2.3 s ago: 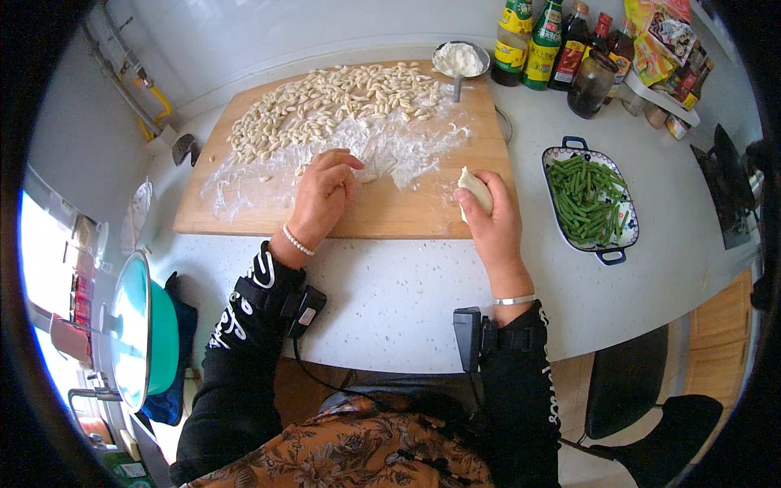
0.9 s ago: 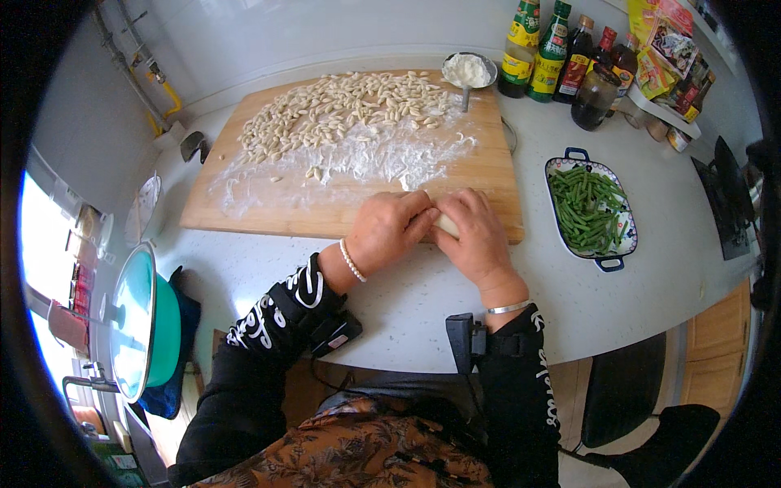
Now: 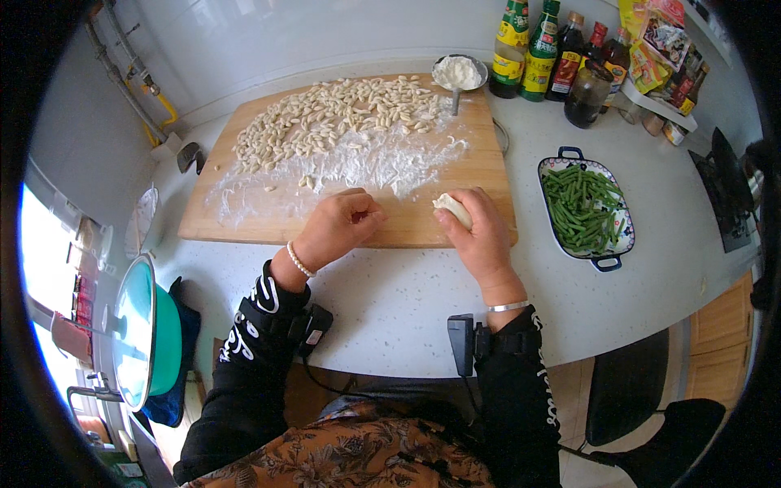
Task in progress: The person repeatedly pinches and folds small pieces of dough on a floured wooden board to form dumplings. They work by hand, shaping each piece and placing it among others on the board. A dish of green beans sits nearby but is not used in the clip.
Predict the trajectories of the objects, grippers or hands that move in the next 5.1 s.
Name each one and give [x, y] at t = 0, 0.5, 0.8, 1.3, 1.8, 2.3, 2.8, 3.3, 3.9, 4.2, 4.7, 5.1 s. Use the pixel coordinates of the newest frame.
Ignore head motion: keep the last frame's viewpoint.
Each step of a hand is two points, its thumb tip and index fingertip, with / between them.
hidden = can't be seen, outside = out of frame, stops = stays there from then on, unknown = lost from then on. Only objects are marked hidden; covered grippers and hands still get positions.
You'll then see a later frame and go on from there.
large lump of white dough: [453, 210] [455, 209] [455, 208] [454, 209] [453, 210] [455, 209] [457, 209] [449, 214] [439, 219] [447, 212] stops
small dough piece: hidden hidden hidden hidden [387, 217] [379, 202] hidden hidden hidden hidden hidden hidden
left hand: [378, 218]/[374, 218] [375, 206]/[376, 207] [381, 220]/[383, 217] [390, 233]/[382, 223] [381, 215]/[379, 162] [358, 190]/[367, 166] [340, 194]/[358, 149] [409, 208]/[405, 203] [423, 218]/[410, 219] [375, 200]/[374, 206] [381, 228]/[382, 173] [376, 204]/[371, 152]
right hand: [438, 213]/[450, 197] [440, 211]/[452, 197] [439, 212]/[451, 199] [439, 211]/[452, 198] [436, 213]/[450, 200] [437, 212]/[451, 198] [439, 212]/[453, 198] [433, 219]/[445, 198] [434, 227]/[434, 203] [439, 218]/[445, 198] stops

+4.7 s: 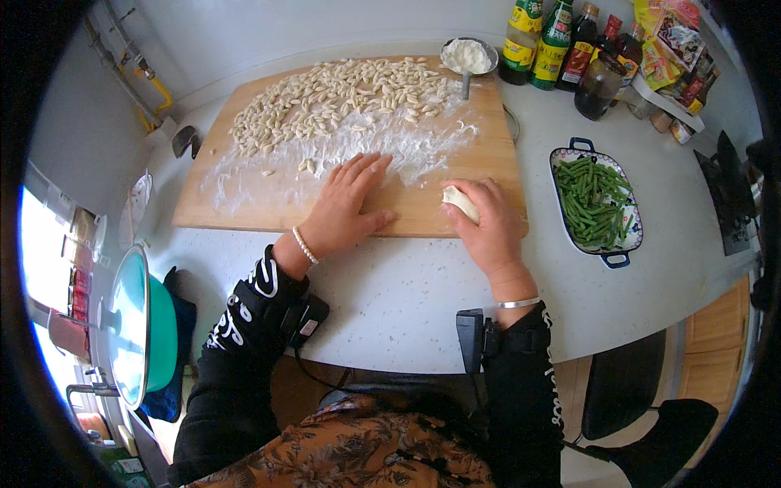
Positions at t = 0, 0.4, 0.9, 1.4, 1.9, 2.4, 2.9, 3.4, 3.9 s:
large lump of white dough: [460, 203] [461, 203] [463, 202] [464, 202] [457, 206] [453, 210] [440, 217] [427, 205] [462, 214]
left hand: [385, 215]/[387, 157] [380, 190]/[376, 135] [371, 196]/[376, 173] [363, 168]/[359, 172] [425, 189]/[423, 190] [442, 217]/[447, 198] [422, 207]/[413, 202] [398, 162]/[392, 170] [382, 210]/[377, 196]
right hand: [449, 207]/[451, 184] [450, 207]/[452, 185] [448, 206]/[453, 185] [449, 206]/[454, 185] [443, 211]/[453, 177] [440, 212]/[454, 169] [422, 220]/[436, 200] [415, 211]/[423, 196] [444, 216]/[455, 192]

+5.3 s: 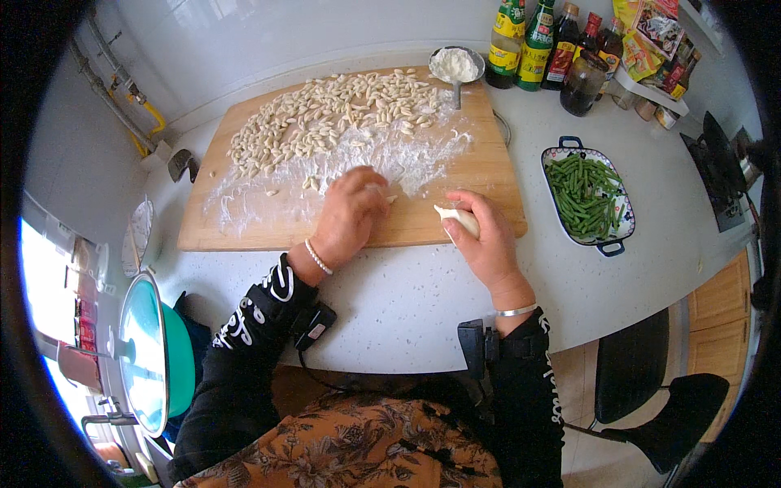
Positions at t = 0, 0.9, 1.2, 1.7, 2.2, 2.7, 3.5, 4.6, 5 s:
large lump of white dough: [460, 221] [441, 207] [425, 214] [402, 201] [396, 232] [367, 210] [352, 198] [360, 201] [360, 200]
left hand: [366, 203]/[380, 191] [390, 239]/[396, 229] [407, 252]/[397, 205] [410, 224]/[400, 188] [410, 242]/[404, 208] [368, 214]/[368, 191] [352, 200]/[352, 181] [360, 203]/[358, 182] [359, 201]/[357, 181]
right hand: [444, 223]/[453, 197] [437, 201]/[431, 184] [434, 203]/[412, 189] [409, 208]/[416, 182] [410, 227]/[421, 222] [463, 172]/[471, 175] [449, 200]/[444, 194] [442, 186]/[451, 162] [461, 161]/[459, 170]

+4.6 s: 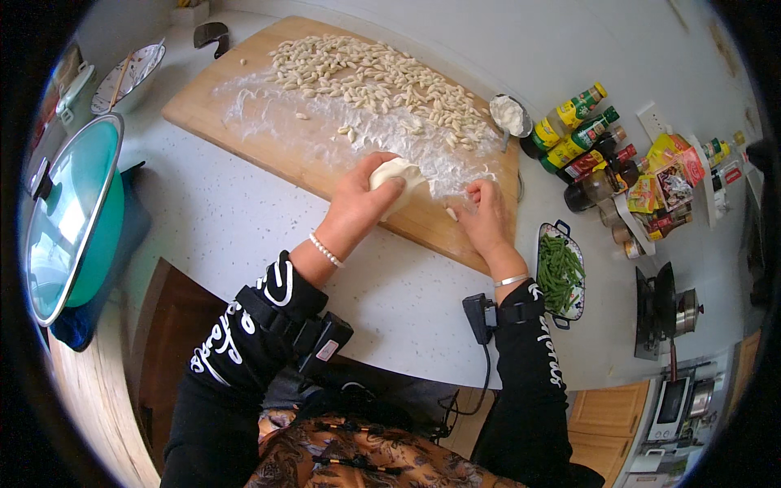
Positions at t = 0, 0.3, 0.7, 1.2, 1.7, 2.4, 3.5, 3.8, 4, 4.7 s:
large lump of white dough: [395, 179] [396, 178] [396, 178] [408, 189] [410, 198] [396, 183] [395, 181] [392, 178] [398, 181] [409, 192]
small dough piece: hidden hidden hidden hidden hidden [446, 230] [453, 212] hidden hidden hidden
left hand: [399, 181]/[399, 161] [399, 179]/[399, 159] [400, 178]/[399, 160] [414, 185]/[418, 167] [415, 191]/[418, 178] [400, 173]/[403, 163] [397, 171]/[403, 160] [395, 169]/[399, 157] [400, 171]/[405, 159] [412, 184]/[416, 170]
right hand: [449, 206]/[469, 191] [481, 195]/[471, 201] [487, 184]/[484, 168] [424, 187]/[426, 178] [435, 189]/[443, 191] [439, 233]/[454, 214] [478, 197]/[464, 210] [487, 171]/[484, 156] [465, 181]/[457, 168] [438, 187]/[446, 188]

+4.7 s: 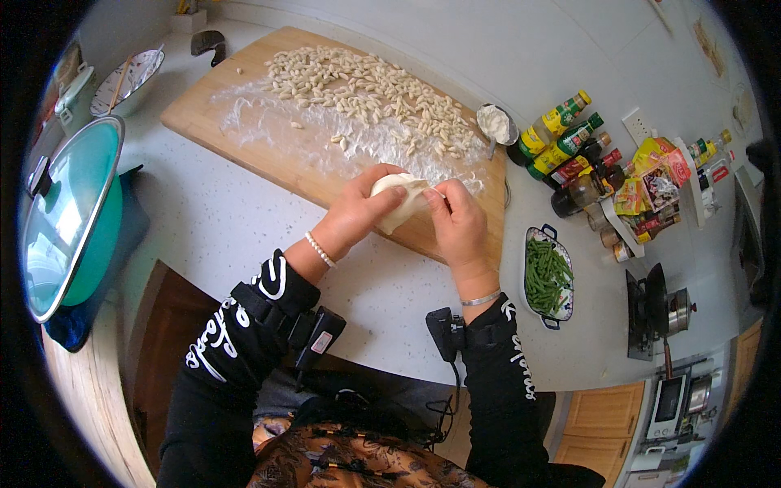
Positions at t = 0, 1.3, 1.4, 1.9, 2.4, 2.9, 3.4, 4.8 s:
large lump of white dough: [399, 198] [389, 189] [389, 188] [389, 186] [364, 162] [368, 168] [394, 193] [393, 188]
left hand: [401, 189]/[405, 177] [390, 182]/[396, 172] [390, 182]/[397, 172] [388, 178]/[395, 167] [349, 142]/[361, 143] [367, 159]/[369, 149] [393, 178]/[398, 162] [391, 185]/[394, 163]
right hand: [426, 192]/[435, 194] [441, 224]/[463, 197] [444, 221]/[465, 196] [475, 201]/[461, 209] [433, 176]/[424, 169] [421, 124]/[417, 116] [403, 189]/[410, 178] [440, 228]/[439, 221]

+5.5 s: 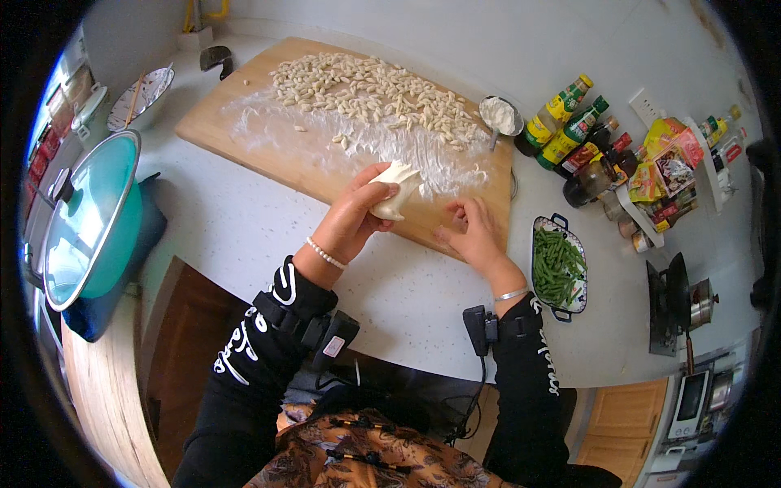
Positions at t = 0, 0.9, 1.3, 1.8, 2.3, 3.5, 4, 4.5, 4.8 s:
large lump of white dough: [395, 190] [394, 185] [389, 183] [401, 196] [401, 196] [399, 192] [395, 188] [406, 197] [407, 206]
small dough piece: [439, 235] [452, 212] hidden hidden hidden hidden hidden hidden hidden
small dough piece: hidden hidden hidden hidden [485, 180] [455, 216] hidden hidden hidden
left hand: [393, 183]/[397, 167] [393, 180]/[398, 164] [389, 177]/[395, 162] [403, 188]/[408, 173] [399, 191]/[405, 172] [396, 186]/[404, 171] [392, 181]/[399, 165] [405, 192]/[409, 173] [411, 203]/[418, 185]
right hand: [438, 232]/[451, 207] [475, 194]/[466, 204] [459, 170]/[458, 156] [414, 188]/[418, 188] [481, 183]/[483, 184] [460, 210]/[469, 186] [463, 184]/[456, 179] [434, 191]/[426, 180] [422, 192]/[431, 191]

